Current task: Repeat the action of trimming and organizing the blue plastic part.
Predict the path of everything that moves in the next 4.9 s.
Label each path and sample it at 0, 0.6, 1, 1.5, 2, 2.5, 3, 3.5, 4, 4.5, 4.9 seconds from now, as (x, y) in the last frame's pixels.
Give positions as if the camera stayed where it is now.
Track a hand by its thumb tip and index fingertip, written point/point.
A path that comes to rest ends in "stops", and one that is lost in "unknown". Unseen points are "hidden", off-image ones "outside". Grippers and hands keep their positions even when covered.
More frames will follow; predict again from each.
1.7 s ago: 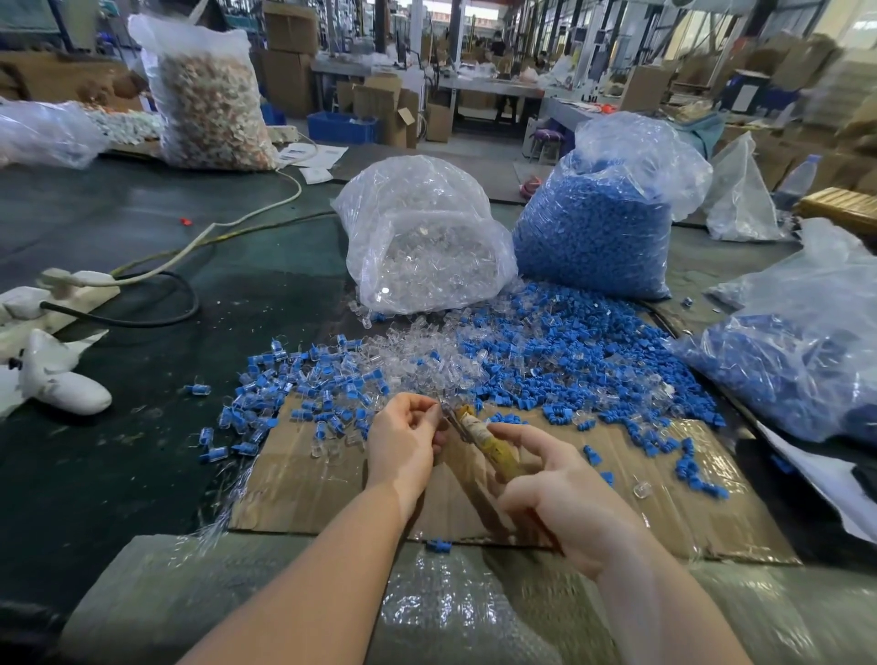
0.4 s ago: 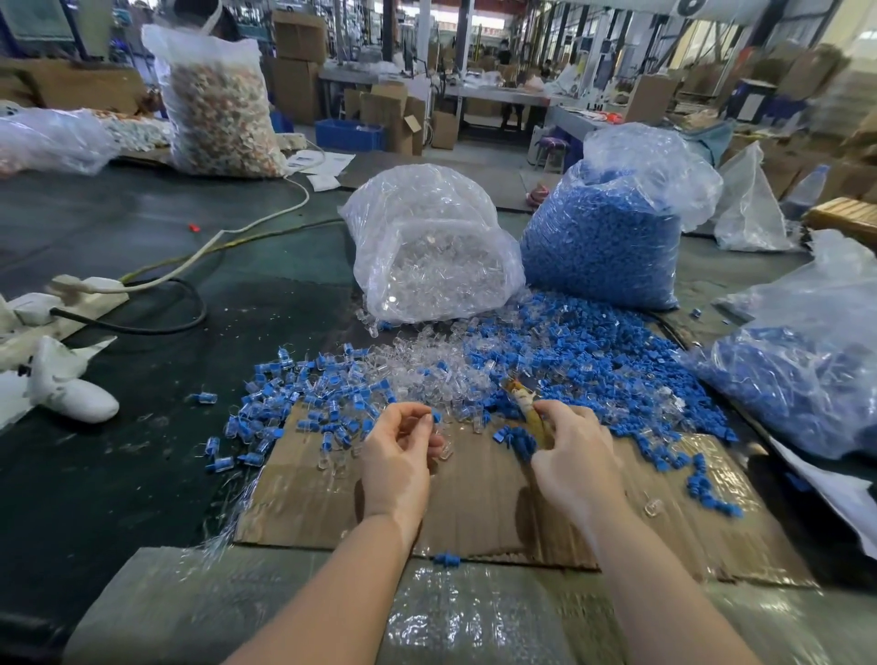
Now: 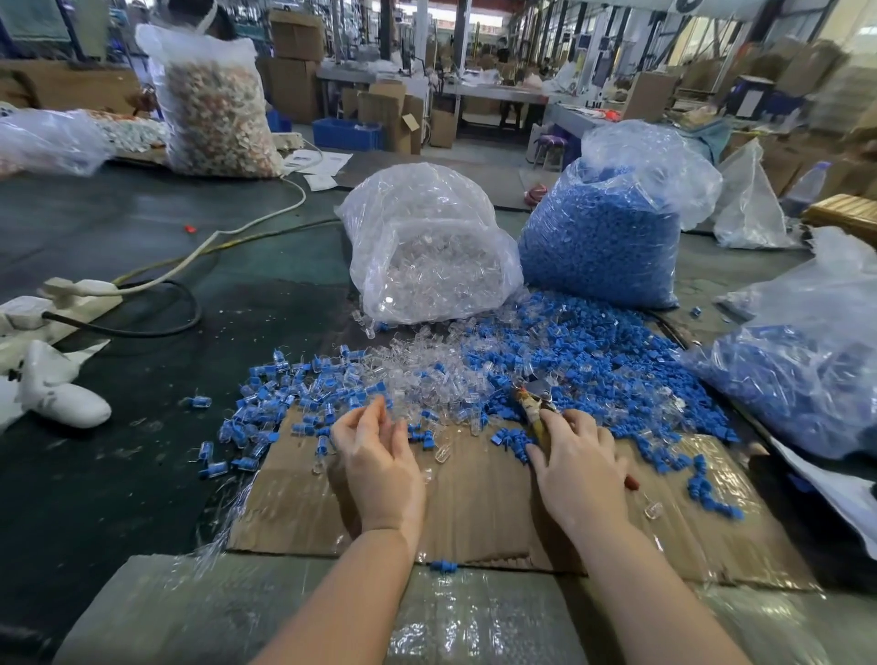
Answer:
small blue plastic part: hidden hidden hidden (485, 442) (485, 442) (476, 438) (477, 436) (476, 435) (467, 434) stops
left hand: (399, 421)/(381, 391) (434, 434)/(442, 415) (472, 443)/(472, 423) (463, 444)/(469, 435) (448, 437)/(453, 411) (451, 440)/(455, 424) (456, 444)/(453, 424) (451, 438)/(453, 417) (458, 447)/(461, 426) (464, 441)/(469, 436) (450, 440)/(465, 431)
right hand: (527, 436)/(544, 400) (495, 432)/(500, 429) (504, 446)/(491, 435) (494, 462)/(498, 460) (515, 466)/(503, 454) (480, 438)/(472, 433) (484, 444)/(481, 445) (487, 443)/(481, 445) (481, 449)/(475, 445) (479, 454)/(471, 451) (476, 442)/(476, 445)

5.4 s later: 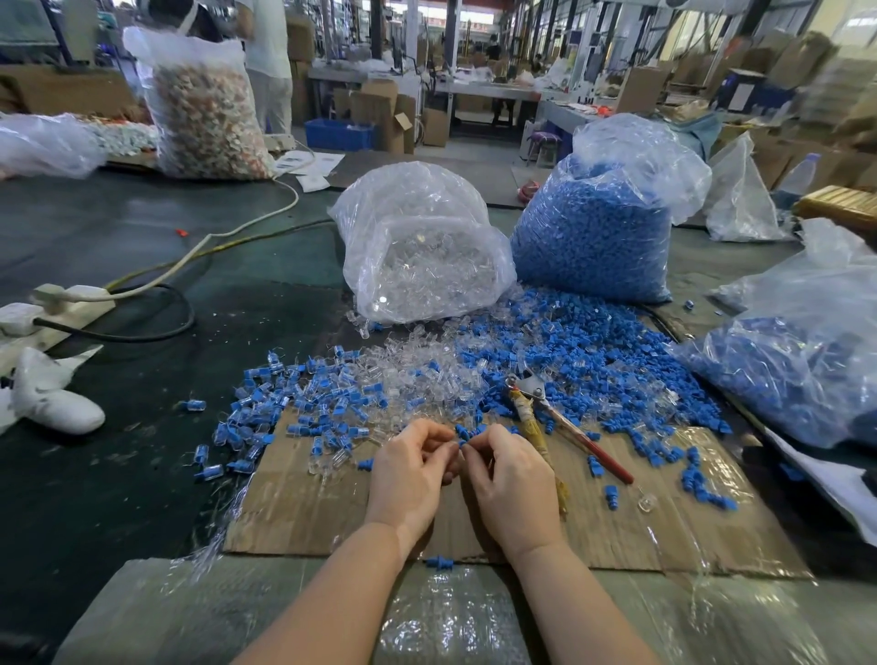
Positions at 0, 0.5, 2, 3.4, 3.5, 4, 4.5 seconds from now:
pliers with yellow and red handles: (544, 421) (544, 421) (539, 417) (492, 431) (492, 430) (485, 426) (523, 401)
small blue plastic part: (462, 443) (458, 442) (452, 431) (432, 394) (433, 393) (426, 391) (345, 373)
left hand: (452, 445)/(460, 438) (444, 438)/(458, 432) (445, 434)/(450, 429) (422, 387)/(424, 385) (422, 387)/(424, 385) (416, 388)/(416, 384) (341, 372)/(348, 363)
right hand: (463, 442)/(469, 452) (459, 450)/(468, 452) (539, 432)/(571, 404) (517, 478)/(478, 451) (513, 476)/(472, 455) (495, 471)/(455, 423) (537, 441)/(515, 382)

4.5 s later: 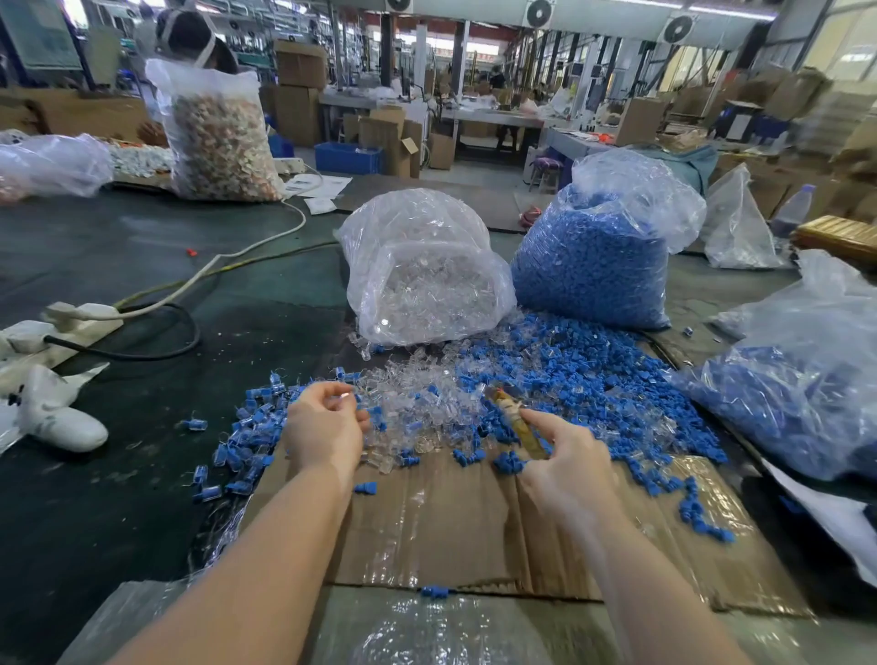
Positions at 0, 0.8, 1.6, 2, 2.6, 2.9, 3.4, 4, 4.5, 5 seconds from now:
pliers with yellow and red handles: (521, 428) (545, 436) (553, 445) stops
left hand: (341, 395)/(348, 386) (455, 445)/(462, 423) (465, 458)/(468, 413) (461, 458)/(464, 447) (456, 459)/(464, 432) (452, 453)/(460, 446) (449, 454)/(457, 439) (452, 460)/(467, 455) (454, 460)/(469, 457) (454, 458)/(462, 446)
right hand: (534, 468)/(512, 408) (524, 447)/(532, 416) (474, 454)/(477, 451) (478, 458)/(483, 461) (482, 463)/(477, 453) (480, 458)/(480, 460) (466, 467)/(472, 472) (463, 469)/(473, 479) (463, 469)/(469, 474) (464, 472)/(467, 473)

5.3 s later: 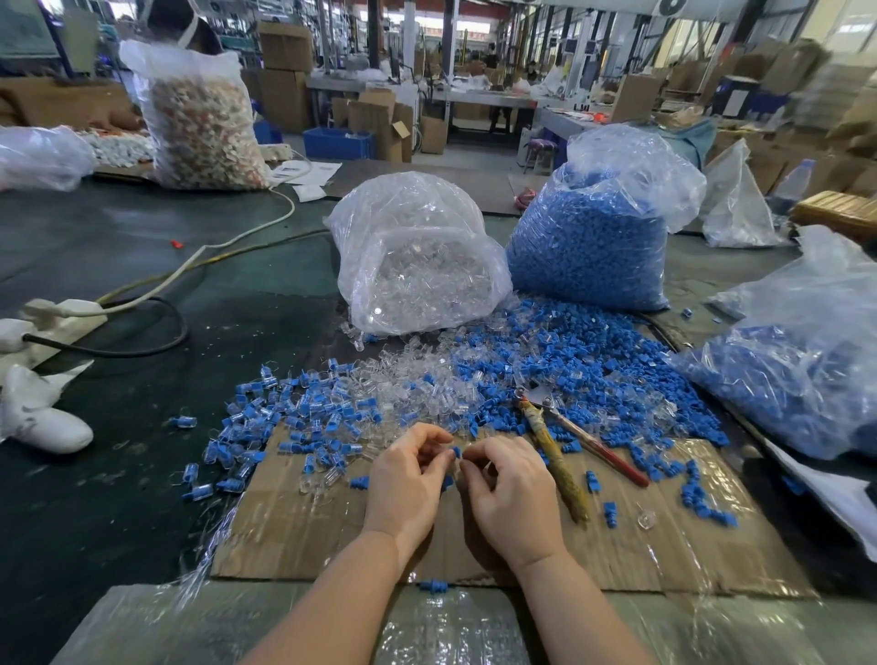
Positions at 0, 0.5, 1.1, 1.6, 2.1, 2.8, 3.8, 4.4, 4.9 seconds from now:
pliers with yellow and red handles: (554, 432) (554, 432) (544, 429) (526, 408) (495, 439) (484, 442) (508, 421) (556, 431) (567, 439)
small blue plastic part: (456, 452) (456, 452) (456, 452) (445, 424) (442, 401) (426, 399) (394, 393) hidden hidden
left hand: (449, 450)/(458, 440) (450, 450)/(459, 442) (451, 449)/(460, 443) (445, 426)/(448, 416) (435, 405)/(437, 397) (420, 401)/(423, 393) (387, 397)/(391, 385) (291, 409)/(284, 397) (454, 456)/(451, 434)
right hand: (463, 463)/(466, 464) (536, 432)/(582, 409) (540, 439)/(574, 429) (524, 417)/(532, 444) (499, 488)/(488, 472) (490, 493)/(472, 478) (510, 460)/(510, 410) (537, 438)/(584, 403) (504, 462)/(511, 438)

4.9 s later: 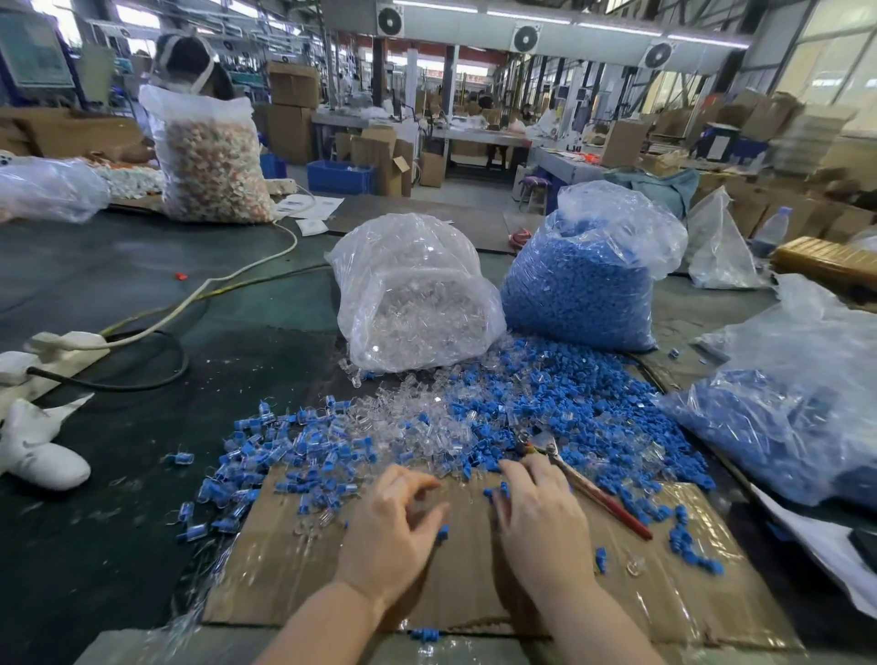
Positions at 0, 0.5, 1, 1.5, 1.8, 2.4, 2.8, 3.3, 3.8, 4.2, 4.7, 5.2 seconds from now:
small blue plastic part: (489, 492) (475, 486) (473, 481) (473, 483) (474, 483) (464, 486) (466, 489) (470, 488) (475, 490) (475, 490) (475, 488) (461, 484)
small blue and clear plastic part: hidden hidden hidden hidden (435, 484) (394, 465) (367, 452) (334, 436) hidden hidden hidden hidden
left hand: (447, 499)/(444, 477) (452, 487)/(453, 461) (419, 453)/(427, 410) (433, 462)/(439, 452) (431, 487)/(436, 455) (435, 489)/(447, 473) (432, 483)/(431, 462) (350, 448)/(323, 420) (445, 465)/(462, 448) (454, 472)/(465, 454) (454, 494)/(466, 477) (439, 492)/(445, 465)
right hand: (497, 505)/(503, 480) (483, 479)/(473, 473) (485, 484)/(474, 469) (485, 483)/(474, 470) (483, 483)/(477, 474) (471, 502)/(471, 500) (477, 508)/(469, 500) (483, 501)/(473, 495) (487, 505)/(477, 491) (486, 498)/(477, 486) (483, 494)/(477, 487) (469, 488)/(472, 498)

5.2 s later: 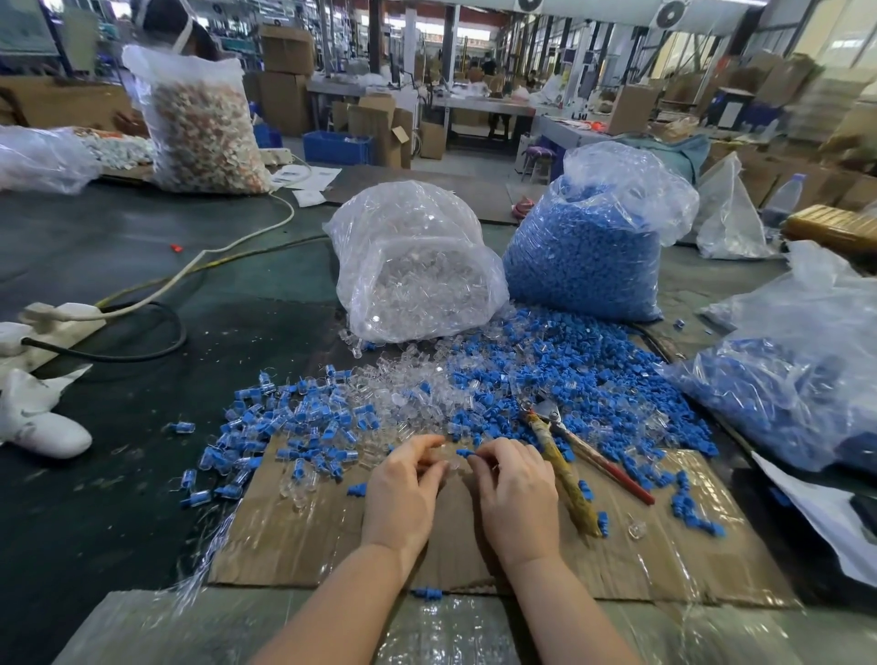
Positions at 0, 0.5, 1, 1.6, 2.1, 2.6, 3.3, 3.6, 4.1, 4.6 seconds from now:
pliers with yellow and red handles: (562, 451) (562, 451) (562, 451) (562, 451) (562, 451) (553, 438) (553, 442) (541, 433) (486, 462) (491, 462)
small blue plastic part: (463, 451) (460, 459) (457, 461) (455, 462) (453, 463) (451, 463) (451, 461) (446, 452) (437, 422) (440, 421)
left hand: (441, 459)/(447, 432) (438, 451)/(444, 453) (446, 459)/(454, 459) (448, 459)/(461, 455) (446, 460)/(460, 456) (446, 459)/(455, 455) (444, 458)/(453, 455) (438, 451)/(445, 443) (427, 422)/(433, 417) (428, 420)/(434, 417)
right hand: (471, 455)/(474, 465) (463, 469)/(473, 479) (462, 466)/(469, 475) (456, 469)/(465, 479) (457, 469)/(464, 479) (519, 448)/(538, 431) (539, 452)/(583, 440) (532, 436)/(561, 429) (474, 462)/(482, 484) (510, 523)/(489, 497)

